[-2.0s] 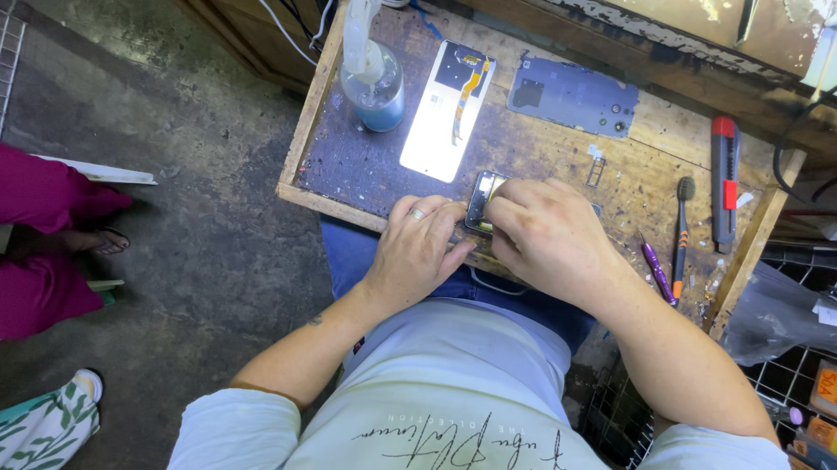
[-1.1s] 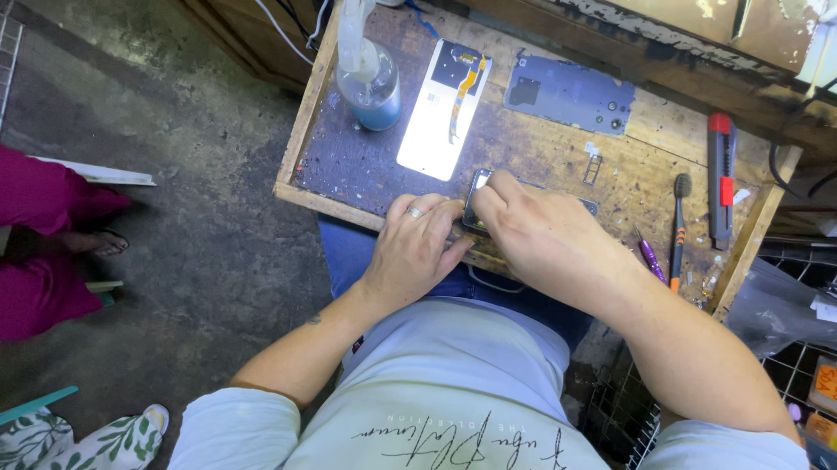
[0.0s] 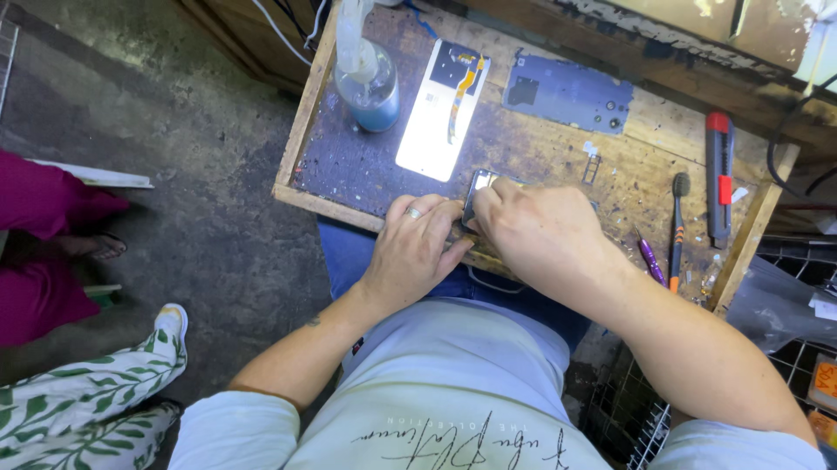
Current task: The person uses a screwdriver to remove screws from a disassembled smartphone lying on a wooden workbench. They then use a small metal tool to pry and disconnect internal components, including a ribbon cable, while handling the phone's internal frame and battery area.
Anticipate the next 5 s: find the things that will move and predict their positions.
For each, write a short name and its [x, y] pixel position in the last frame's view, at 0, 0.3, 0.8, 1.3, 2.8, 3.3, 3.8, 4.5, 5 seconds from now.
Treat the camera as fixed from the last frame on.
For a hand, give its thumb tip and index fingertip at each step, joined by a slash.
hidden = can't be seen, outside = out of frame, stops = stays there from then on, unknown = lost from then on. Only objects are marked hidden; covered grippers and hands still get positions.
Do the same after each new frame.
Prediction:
metal tweezers: hidden hidden [531, 219] [523, 223] [531, 212] hidden hidden [677, 158] [546, 238]
left hand: [467, 246]/[461, 209] [467, 244]/[463, 207] [468, 244]/[465, 204] [470, 245]/[465, 204] [468, 241]/[464, 204] [468, 243]/[465, 208] [470, 242]/[466, 204] [469, 242]/[465, 208] [493, 242]/[497, 235]
right hand: [485, 224]/[496, 212] [489, 227]/[487, 213] [510, 227]/[538, 198] [504, 226]/[534, 206] [485, 232]/[498, 225] [488, 238]/[497, 225] [509, 239]/[504, 223] [656, 162]/[658, 161] [517, 238]/[518, 231]

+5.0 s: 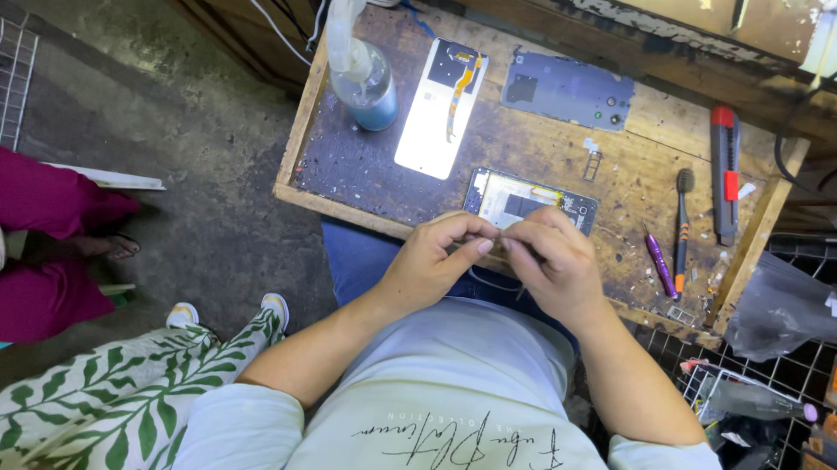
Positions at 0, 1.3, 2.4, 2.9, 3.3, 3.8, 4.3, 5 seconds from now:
metal tweezers: [536, 240] [528, 208] [516, 201] [513, 205] [507, 212] hidden hidden hidden
left hand: [484, 246]/[488, 238] [462, 218]/[466, 216] [468, 221]/[470, 214] [454, 228]/[475, 211] [454, 230]/[474, 208] [453, 236]/[456, 201] [451, 233]/[455, 200] [451, 228]/[457, 200]
right hand: [507, 241]/[508, 234] [519, 208]/[548, 168] [493, 215]/[526, 177] [490, 214]/[513, 188] [484, 215]/[499, 195] [474, 214]/[500, 212] [470, 212]/[489, 202] [475, 211]/[490, 206]

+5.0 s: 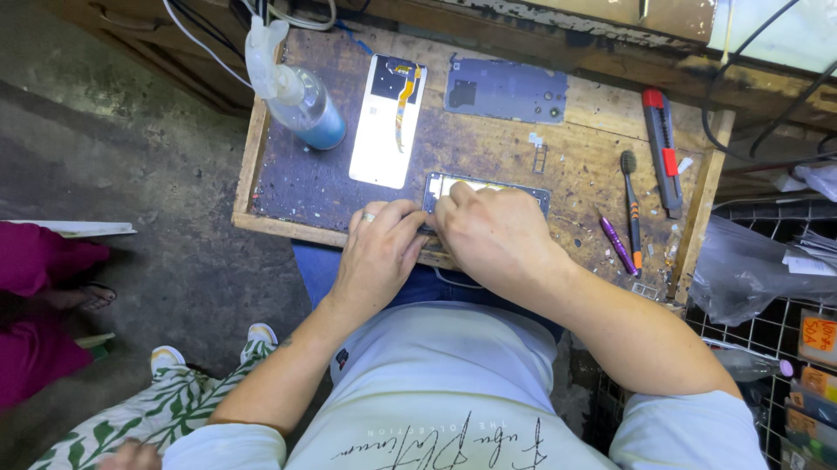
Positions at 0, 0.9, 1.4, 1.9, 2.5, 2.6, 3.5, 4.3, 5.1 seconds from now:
blue-grey phone back cover: [506, 90] [506, 90] [516, 91] [531, 60] [538, 80] [535, 81] [541, 128] stops
spray bottle with blue liquid: [301, 103] [301, 103] [301, 103] [301, 103] [301, 103] [301, 103] [301, 103] [301, 103] [270, 89]
metal tweezers: hidden [615, 167] [658, 154] [692, 163] [726, 216] [722, 221] hidden [712, 275] hidden
wooden drawer: [477, 166] [477, 166] [477, 166] [477, 166] [477, 166] [486, 159] [483, 180] [475, 205] [479, 218]
left hand: [423, 243]/[425, 214] [446, 174]/[450, 151] [467, 114]/[462, 106] [468, 47]/[467, 45] [479, 95]/[483, 89] [477, 96]/[480, 91] [279, 171]/[249, 157] [261, 207]/[237, 181] [324, 120]/[262, 75]
right hand: [441, 226]/[455, 218] [608, 156]/[625, 141] [643, 156]/[642, 141] [682, 168]/[677, 151] [704, 208]/[720, 189] [699, 208]/[712, 194] [669, 235]/[665, 223] [686, 259]/[717, 244] [651, 232]/[663, 216]

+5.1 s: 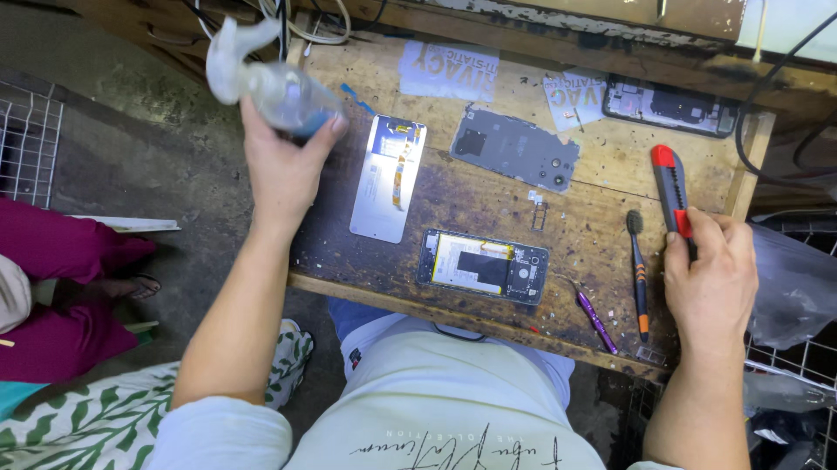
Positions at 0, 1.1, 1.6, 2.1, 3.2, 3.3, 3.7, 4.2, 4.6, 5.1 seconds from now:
spray bottle with blue liquid: [282, 95] [312, 67] stops
metal tweezers: hidden hidden hidden hidden [537, 240] [524, 245] [501, 251] [491, 255] [480, 252] [459, 249]
left hand: [337, 123]/[281, 82] [384, 72]/[373, 66] [392, 66]/[393, 68] [399, 62]/[396, 57] [436, 252]/[442, 226] [433, 250]/[440, 228] [432, 255]/[442, 236] [428, 254]/[440, 238] [423, 262]/[432, 248] [415, 268]/[413, 256]
right hand: [677, 242]/[691, 225] [676, 245]/[689, 227] [673, 246]/[685, 224] [674, 243]/[689, 223] [530, 243]/[568, 211] [512, 248]/[552, 215] [497, 252]/[534, 221] [492, 255]/[525, 221] [467, 257]/[492, 217] [441, 254]/[461, 211]

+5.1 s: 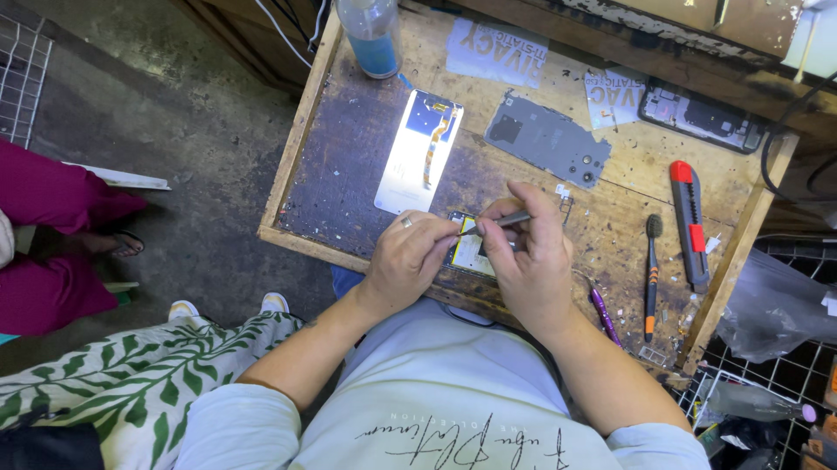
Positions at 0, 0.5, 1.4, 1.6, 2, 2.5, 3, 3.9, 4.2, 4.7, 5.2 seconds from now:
metal tweezers: [505, 222] [487, 228] hidden hidden hidden hidden hidden hidden hidden hidden hidden
left hand: [452, 240]/[454, 226] [433, 248]/[447, 214] [429, 263]/[439, 227] [428, 263]/[438, 227] [429, 264]/[431, 221] [431, 266]/[433, 225] [431, 266]/[433, 223] [435, 273]/[433, 237] [439, 283]/[433, 257] stops
right hand: [483, 226]/[513, 184] [468, 230]/[487, 196] [454, 248]/[464, 226] [450, 250]/[459, 237] [453, 252]/[462, 238] [456, 252]/[466, 238] [456, 252]/[465, 239] [458, 265]/[458, 250] [445, 250]/[464, 248] [449, 249]/[463, 241] [460, 256]/[459, 243]

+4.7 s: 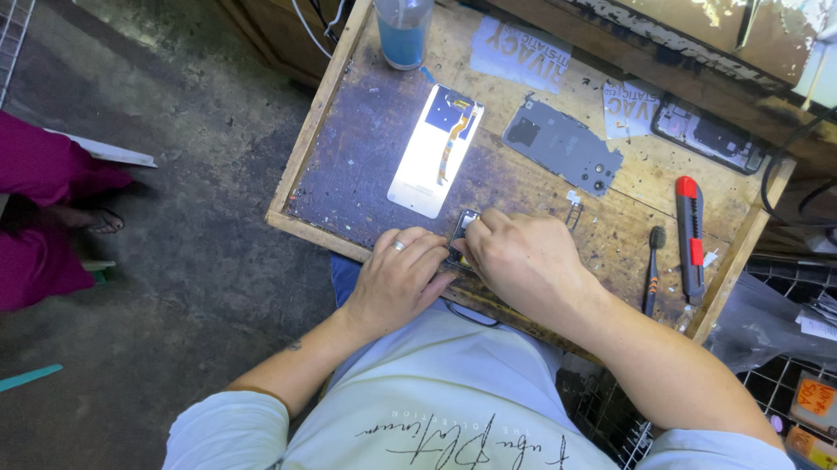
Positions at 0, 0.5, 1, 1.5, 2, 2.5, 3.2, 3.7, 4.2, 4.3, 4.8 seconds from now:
blue-grey phone back cover: [564, 146] [564, 146] [564, 146] [564, 146] [557, 142] [555, 176] stops
metal tweezers: hidden hidden hidden hidden [611, 130] [611, 146] [616, 98] [611, 102] [728, 156] [722, 150] [613, 71]
film sheet printed PRIVACY: [521, 55] [521, 55] [521, 55] [521, 55] [530, 52] [528, 66] [522, 82] [522, 82] [536, 47] [534, 46] [547, 47]
left hand: [449, 279]/[444, 252] [449, 276]/[444, 251] [446, 279]/[448, 257] [454, 279]/[455, 254] [513, 92]/[527, 54] [507, 88]/[510, 78] [432, 151]/[431, 125] [464, 158]/[466, 129] [534, 113]/[524, 58] [533, 110]/[524, 56] [503, 165]/[501, 114]
right hand: [467, 249]/[480, 241] [477, 256]/[477, 243] [466, 262]/[461, 244] [502, 248]/[493, 235] [587, 171]/[591, 134] [598, 185]/[593, 146] [614, 123]/[597, 85] [608, 129]/[590, 93] [697, 184]/[696, 161] [684, 177]/[689, 161] [588, 92]/[591, 94]

